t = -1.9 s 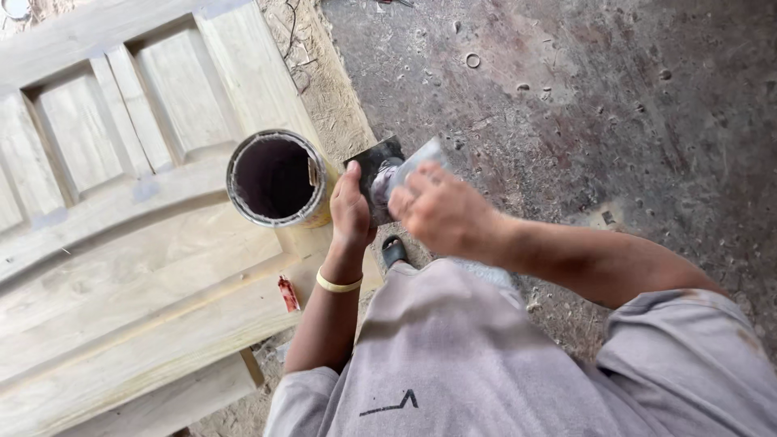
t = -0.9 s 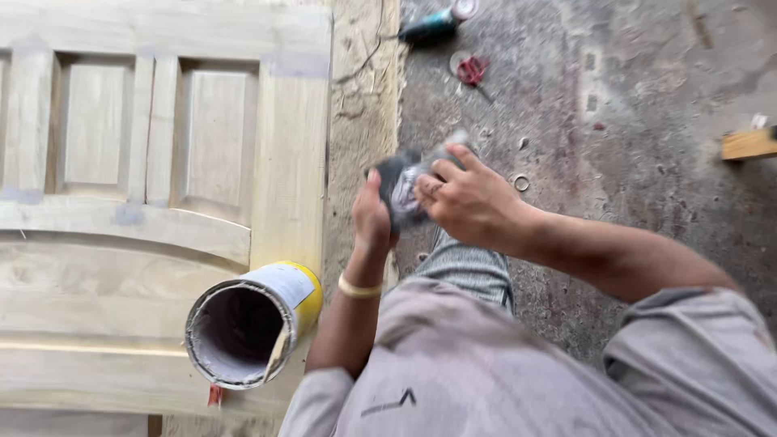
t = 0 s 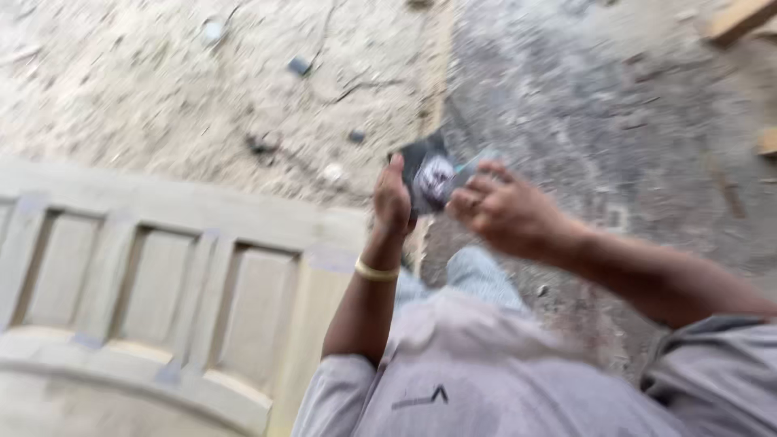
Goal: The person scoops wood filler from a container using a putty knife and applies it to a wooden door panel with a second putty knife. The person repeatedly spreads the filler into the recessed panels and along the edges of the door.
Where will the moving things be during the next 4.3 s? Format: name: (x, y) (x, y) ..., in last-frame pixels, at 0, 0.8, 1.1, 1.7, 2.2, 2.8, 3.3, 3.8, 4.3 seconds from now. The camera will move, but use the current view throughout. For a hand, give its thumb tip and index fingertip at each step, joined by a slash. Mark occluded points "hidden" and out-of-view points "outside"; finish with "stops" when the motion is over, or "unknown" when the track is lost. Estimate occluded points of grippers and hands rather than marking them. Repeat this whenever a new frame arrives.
wide square metal putty scraper: (426, 175) (205, 201) (197, 178) (190, 96) (112, 99) (52, 124) (20, 104) (28, 150) (40, 182)
narrower rectangular metal putty scraper: (475, 171) (172, 153) (157, 125) (167, 36) (71, 31) outside outside outside outside
left hand: (393, 158)/(415, 156) (172, 214)/(181, 194) (177, 198)/(179, 180) (172, 118)/(173, 105) (87, 123)/(90, 114) (42, 154)/(40, 140) (30, 135)/(6, 126) (31, 188)/(14, 177) (18, 219)/(27, 207)
right hand: (463, 219)/(450, 206) (200, 179)/(200, 178) (194, 134)/(194, 142) (187, 34)/(191, 53) (96, 31)/(100, 52) outside outside outside outside

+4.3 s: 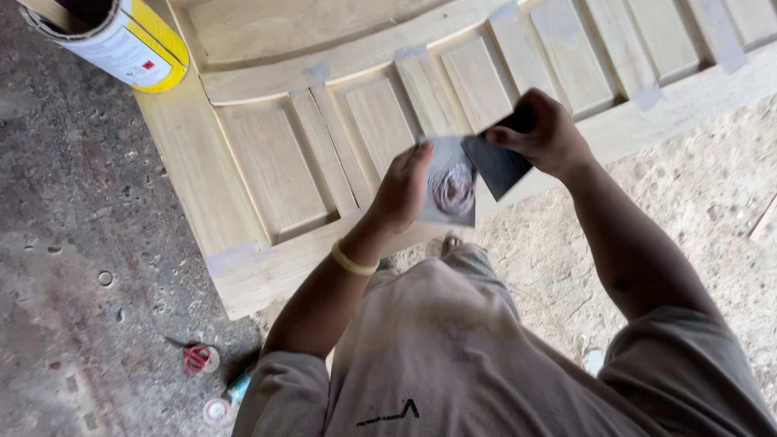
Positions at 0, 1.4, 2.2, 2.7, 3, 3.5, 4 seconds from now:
wide square metal putty scraper: (447, 182) (409, 225) (273, 274) (256, 276) (301, 249) (333, 174) (407, 171)
narrower rectangular metal putty scraper: (501, 155) (474, 209) (323, 272) (345, 202) (354, 200) (399, 165) (462, 127)
left hand: (426, 140)/(444, 152) (370, 200)/(382, 194) (235, 258)/(252, 253) (211, 278)/(240, 252) (269, 211)/(302, 217) (309, 162)/(326, 160) (373, 173)/(386, 151)
right hand: (492, 137)/(520, 123) (490, 231)/(476, 228) (361, 290)/(328, 289) (357, 204)/(332, 196) (336, 184)/(359, 169) (410, 166)/(415, 145) (464, 131)/(455, 129)

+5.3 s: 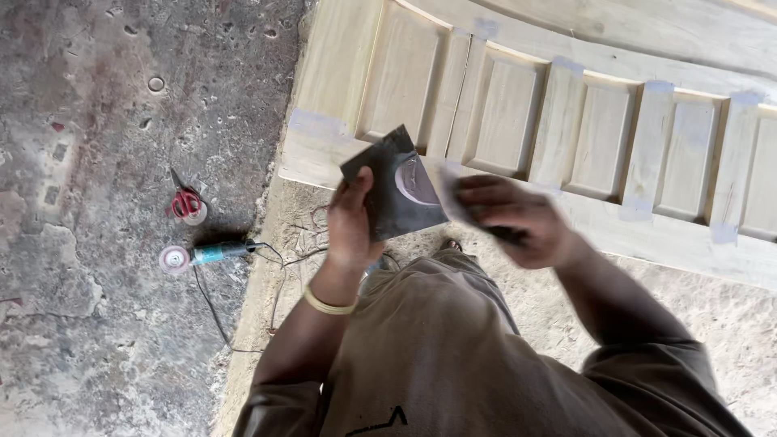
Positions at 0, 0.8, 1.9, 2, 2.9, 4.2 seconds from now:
wide square metal putty scraper: (395, 186) (405, 150) (313, 108) (279, 91) (189, 76) (302, 35)
narrower rectangular metal putty scraper: (474, 205) (494, 158) (436, 15) outside outside (344, 26)
left hand: (367, 168)/(386, 152) (378, 138)/(400, 124) (287, 93)/(307, 85) (253, 75)/(275, 68) (160, 63)/(180, 53) (275, 23)/(299, 15)
right hand: (473, 234)/(471, 218) (500, 182)/(498, 164) (447, 30)/(436, 6) (424, 17)/outside (392, 2)/outside (355, 39)/(331, 2)

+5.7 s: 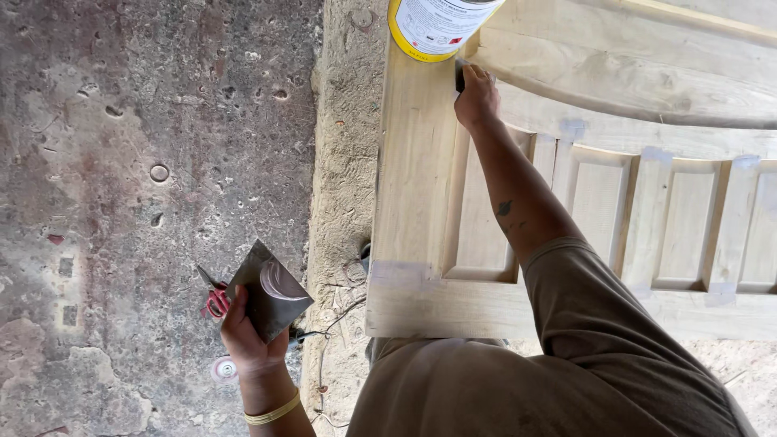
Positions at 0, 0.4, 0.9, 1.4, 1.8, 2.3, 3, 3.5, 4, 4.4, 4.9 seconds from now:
wide square metal putty scraper: (268, 291) (275, 286) (278, 290) (288, 290) (294, 293) (286, 303) (298, 311) (320, 327) (331, 346) (309, 340) (325, 330)
narrower rectangular metal putty scraper: (464, 74) (462, 92) (466, 98) (472, 103) (468, 106) (482, 93) (493, 74) (471, 88) (466, 101) (453, 106) (468, 114)
left hand: (241, 288)/(254, 264) (246, 277)/(262, 254) (248, 282)/(261, 259) (258, 288)/(274, 265) (266, 286)/(284, 264) (255, 296)/(273, 275) (270, 305)/(285, 285) (291, 325)/(308, 306) (300, 344)/(316, 319) (282, 336)/(295, 313) (296, 322)/(311, 301)
right hand: (467, 90)/(463, 73) (477, 107)/(464, 93) (470, 118)/(455, 98) (473, 119)/(459, 98) (471, 121)/(457, 98) (482, 83)/(481, 82) (497, 82)/(496, 76) (485, 108)/(465, 98) (479, 110)/(461, 99) (479, 126)/(457, 108) (479, 126)/(462, 110)

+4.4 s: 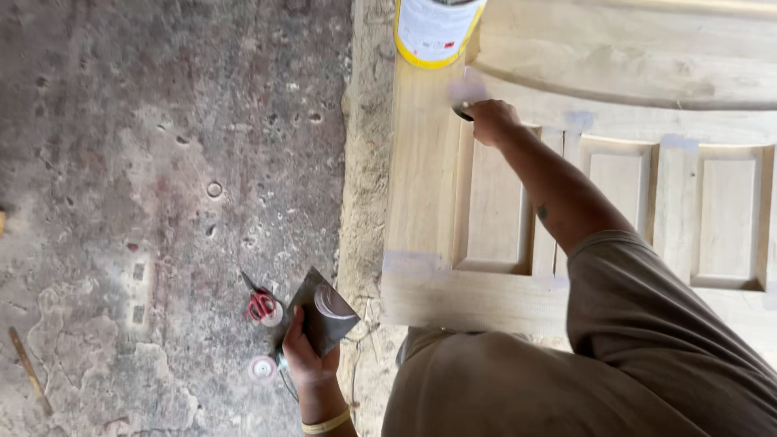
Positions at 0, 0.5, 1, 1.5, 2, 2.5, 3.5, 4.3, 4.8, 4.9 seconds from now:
wide square metal putty scraper: (322, 312) (335, 301) (446, 272) (501, 286) (384, 283) (334, 274) (385, 270) (679, 316) (770, 364) (754, 357)
narrower rectangular metal putty scraper: (465, 112) (476, 116) (517, 304) (602, 310) (490, 141) (465, 117) (479, 174) outside outside outside
left hand: (298, 305)/(311, 287) (309, 292)/(324, 275) (424, 265)/(445, 249) (478, 270)/(490, 250) (358, 271)/(373, 255) (313, 263)/(330, 250) (365, 260)/(378, 243) (675, 292)/(688, 286) outside (771, 327)/(773, 323)
right hand: (490, 129)/(469, 114) (486, 126)/(471, 114) (517, 305)/(506, 299) (602, 319)/(590, 316) (506, 152)/(489, 128) (478, 129)/(467, 117) (478, 184)/(471, 167) outside outside outside

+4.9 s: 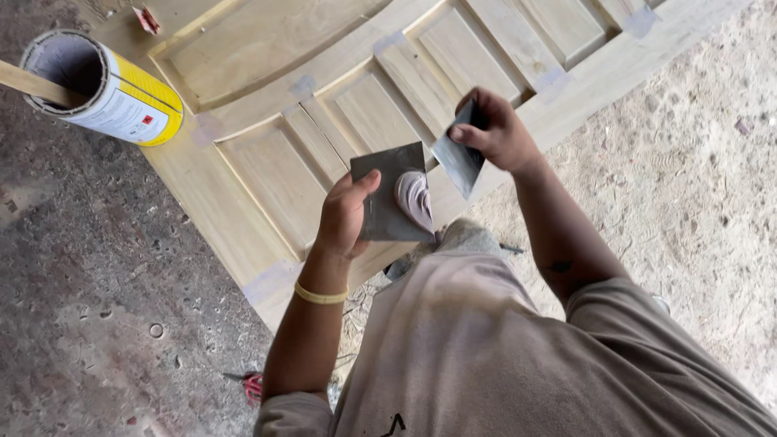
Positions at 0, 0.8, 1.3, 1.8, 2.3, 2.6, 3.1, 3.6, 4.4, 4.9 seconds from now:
wide square metal putty scraper: (392, 194) (356, 142) (385, 235) (321, 317) (282, 353) (312, 324) (364, 291) (369, 293) (381, 313) (370, 297)
narrower rectangular metal putty scraper: (460, 151) (435, 51) (398, 195) (357, 271) (359, 206) (358, 138) (319, 99) (309, 91) (297, 99) (314, 91)
left hand: (373, 170)/(389, 161) (333, 142)/(336, 129) (362, 251)/(361, 227) (286, 319)/(295, 295) (249, 360)/(256, 330) (279, 332)/(284, 304) (341, 306)/(344, 286) (349, 314)/(351, 293) (362, 335)/(361, 315) (347, 318)/(346, 299)
right hand: (452, 131)/(463, 118) (445, 60)/(453, 43) (421, 195)/(400, 208) (371, 274)/(344, 292) (368, 213)/(341, 210) (371, 141)/(349, 137) (336, 88)/(315, 109) (325, 88)/(311, 105) (311, 90)/(296, 108) (328, 82)/(311, 100)

